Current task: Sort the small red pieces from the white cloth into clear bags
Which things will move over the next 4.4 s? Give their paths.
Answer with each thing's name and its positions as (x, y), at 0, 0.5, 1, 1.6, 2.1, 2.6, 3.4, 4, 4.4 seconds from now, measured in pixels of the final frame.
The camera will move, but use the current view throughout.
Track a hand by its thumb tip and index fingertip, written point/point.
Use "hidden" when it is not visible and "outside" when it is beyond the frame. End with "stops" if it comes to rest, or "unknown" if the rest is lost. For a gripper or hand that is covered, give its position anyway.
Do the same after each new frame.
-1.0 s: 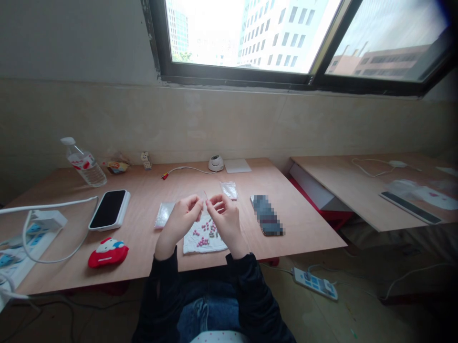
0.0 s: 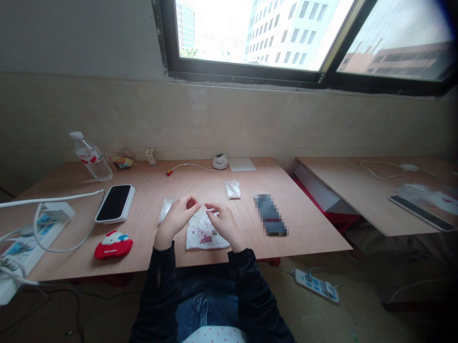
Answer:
small clear plastic bag: (203, 209) (206, 216) (205, 217) (204, 205) (206, 198) (206, 203) (207, 211) (214, 217) (214, 217)
left hand: (201, 205)/(200, 209) (200, 225)/(196, 228) (196, 226)/(197, 228) (199, 208)/(199, 211) (206, 201)/(202, 202) (209, 222)/(206, 192) (218, 223)/(222, 211) (220, 231)/(225, 213) (221, 233)/(223, 221)
right hand: (208, 211)/(204, 204) (217, 221)/(215, 214) (218, 220)/(215, 214) (214, 206)/(214, 200) (212, 206)/(212, 194) (220, 201)/(219, 196) (211, 212)/(210, 212) (212, 225)/(212, 216) (212, 224)/(211, 221)

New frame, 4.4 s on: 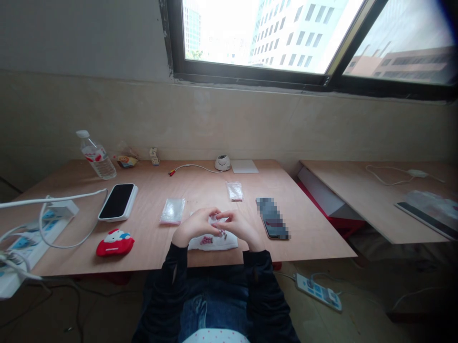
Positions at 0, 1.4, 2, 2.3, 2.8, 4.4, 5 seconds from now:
small clear plastic bag: (215, 218) (209, 211) (210, 209) (211, 210) (213, 210) (208, 206) (208, 206)
left hand: (222, 234)/(224, 222) (216, 220)/(217, 210) (217, 214)/(216, 205) (221, 215)/(220, 210) (223, 216)/(221, 208) (218, 215)/(216, 208) (217, 213)/(215, 205)
right hand: (213, 225)/(212, 222) (211, 207)/(211, 212) (213, 205)/(216, 208) (212, 205)/(211, 210) (218, 202)/(220, 207) (222, 228)/(223, 231) (229, 204)/(227, 206)

